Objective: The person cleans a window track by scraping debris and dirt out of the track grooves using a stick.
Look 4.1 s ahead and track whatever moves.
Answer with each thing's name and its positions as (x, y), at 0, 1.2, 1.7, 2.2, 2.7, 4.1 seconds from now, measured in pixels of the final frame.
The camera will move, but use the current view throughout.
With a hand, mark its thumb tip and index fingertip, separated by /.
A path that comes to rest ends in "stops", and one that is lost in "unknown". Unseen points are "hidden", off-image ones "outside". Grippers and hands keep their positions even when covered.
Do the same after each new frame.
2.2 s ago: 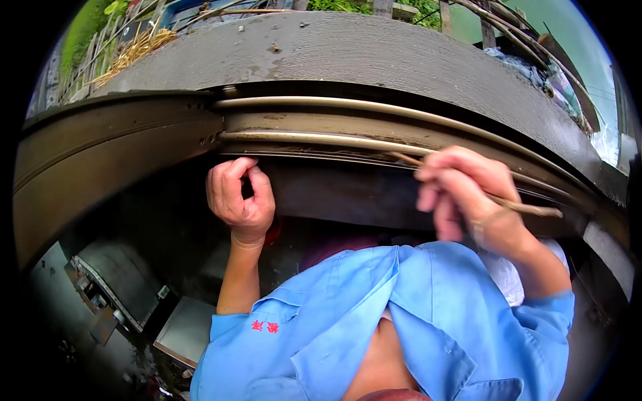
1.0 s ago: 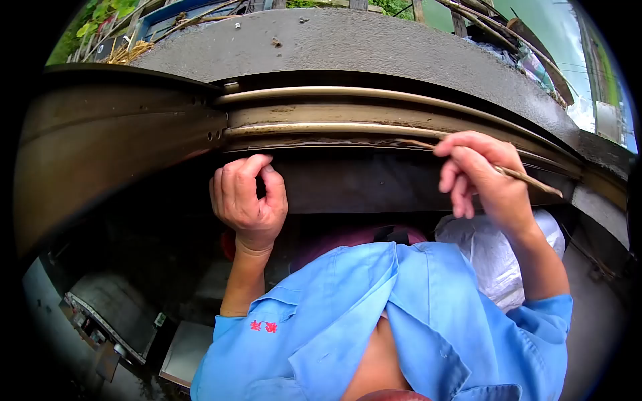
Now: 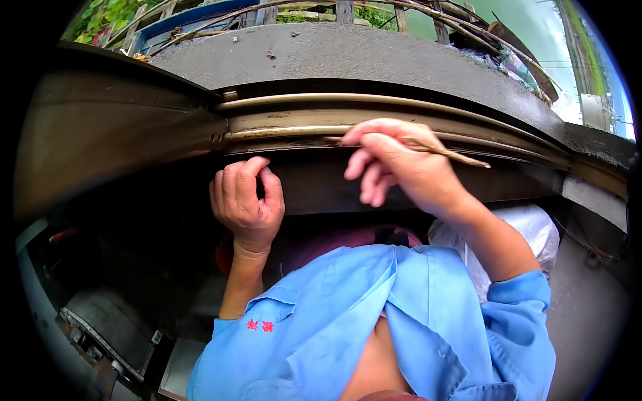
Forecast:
thin forked wooden stick: (409, 146) (445, 151) (475, 195) (495, 226) (555, 201) (570, 174)
left hand: (258, 165)/(264, 160) (257, 162)/(259, 156) (396, 179)/(397, 168) (457, 171)/(433, 185) outside (261, 138)/(254, 118)
right hand: (371, 136)/(352, 143) (427, 151)/(403, 140) (473, 195)/(443, 189) (494, 224)/(492, 221) (555, 194)/(553, 185) (573, 171)/(567, 166)

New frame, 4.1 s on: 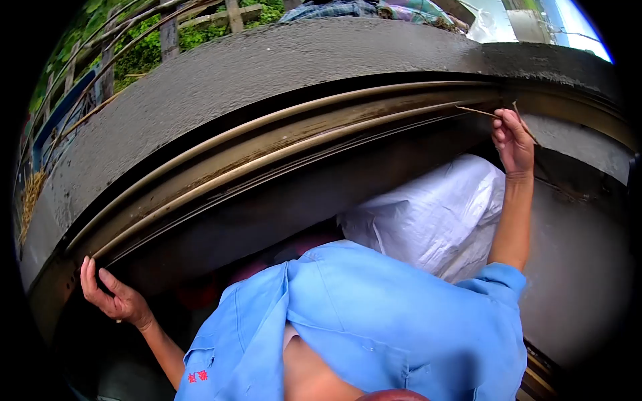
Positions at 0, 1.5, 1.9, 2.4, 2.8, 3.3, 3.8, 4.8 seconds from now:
thin forked wooden stick: (504, 119) (500, 133) (518, 106) (510, 110) (507, 111) (509, 119) (513, 114) (510, 102)
right hand: (509, 114)/(496, 110) (490, 121)/(475, 125) (511, 99)/(502, 104) (508, 101)/(500, 103) (505, 103)/(494, 107) (506, 110)/(497, 110) (509, 106)/(500, 106) (506, 95)/(500, 98)

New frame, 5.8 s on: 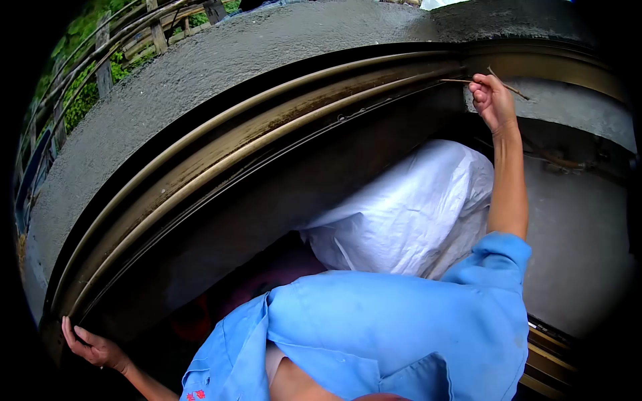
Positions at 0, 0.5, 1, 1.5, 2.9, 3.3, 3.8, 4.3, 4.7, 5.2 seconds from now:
thin forked wooden stick: (488, 83) (503, 72) (449, 57) (415, 54) (323, 75) (344, 64) (339, 67) (381, 61) (381, 62) (405, 60)
right hand: (479, 72)/(472, 75) (497, 63)/(489, 63) (429, 50)/(423, 67) (421, 44)/(413, 56) (332, 56)/(319, 84) (358, 48)/(341, 68) (343, 53)/(331, 77) (381, 51)/(367, 71) (381, 52)/(369, 71) (392, 55)/(375, 72)

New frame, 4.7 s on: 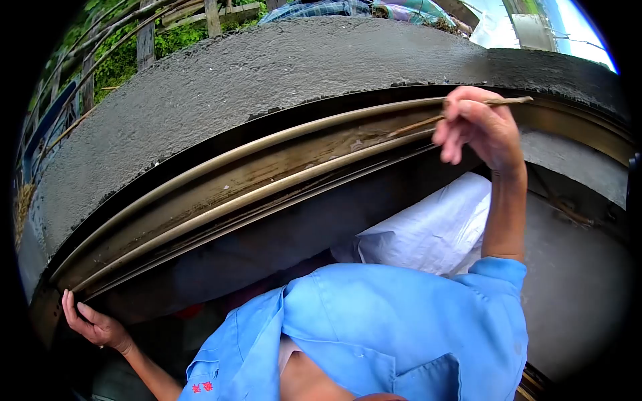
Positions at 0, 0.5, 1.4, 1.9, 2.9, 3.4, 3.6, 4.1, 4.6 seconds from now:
thin forked wooden stick: (460, 110) (481, 115) (508, 110) (518, 120) (459, 114) (463, 137) (510, 113) (469, 119) (398, 212)
right hand: (463, 101)/(447, 115) (471, 106)/(452, 117) (505, 101)/(495, 108) (513, 113)/(502, 116) (472, 103)/(460, 113) (474, 116)/(457, 124) (504, 104)/(493, 109) (478, 108)/(464, 118) (375, 205)/(377, 192)

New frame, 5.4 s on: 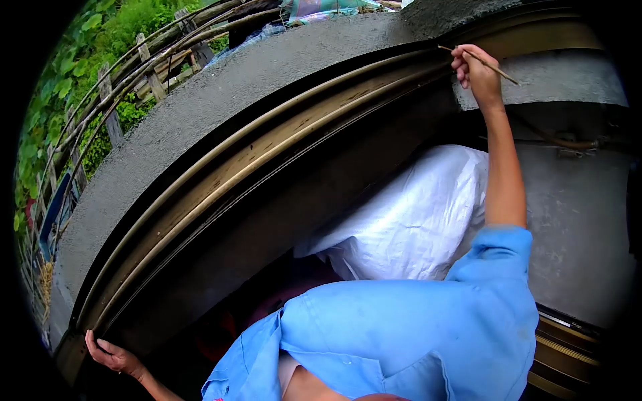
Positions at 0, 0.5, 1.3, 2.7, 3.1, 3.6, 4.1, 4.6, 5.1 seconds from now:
thin forked wooden stick: (480, 61) (380, 81) (81, 318) (140, 299) (99, 330) (94, 333) stops
left hand: (94, 340)/(85, 331) (96, 339)/(88, 331) (102, 339)/(94, 339) (100, 338)/(94, 336) (102, 345)/(94, 343) (104, 354)/(92, 351) (104, 351)/(94, 351) stops
right hand: (463, 51)/(451, 53) (350, 72)/(356, 78) (86, 324)/(81, 322) (135, 289)/(120, 295) (101, 335)/(94, 335) (97, 337)/(92, 336) (96, 330)/(92, 330) stops

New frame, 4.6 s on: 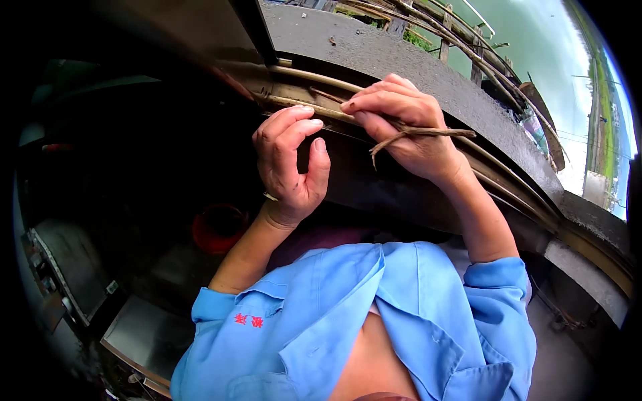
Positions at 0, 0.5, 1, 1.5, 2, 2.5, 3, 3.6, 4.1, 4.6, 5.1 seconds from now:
thin forked wooden stick: (387, 120) (415, 135) (424, 129) (362, 154) (333, 142) (332, 140) (361, 147) (339, 146) (359, 158) (415, 167) (498, 161)
left hand: (319, 139)/(315, 121) (319, 138)/(316, 122) (288, 137)/(283, 115) (269, 135)/(274, 116) (261, 136)/(267, 118) (269, 132)/(272, 117) (271, 132)/(274, 118) (275, 133)/(280, 120) (275, 132)/(282, 121) (275, 131)/(283, 122) (275, 127)/(284, 121)
right hand: (369, 122)/(364, 115) (386, 131)/(381, 123) (394, 130)/(385, 121) (349, 153)/(340, 140) (325, 143)/(315, 135) (325, 137)/(304, 128) (335, 143)/(325, 135) (330, 149)/(316, 136) (342, 153)/(336, 143) (393, 189)/(380, 136) (490, 170)/(490, 171)

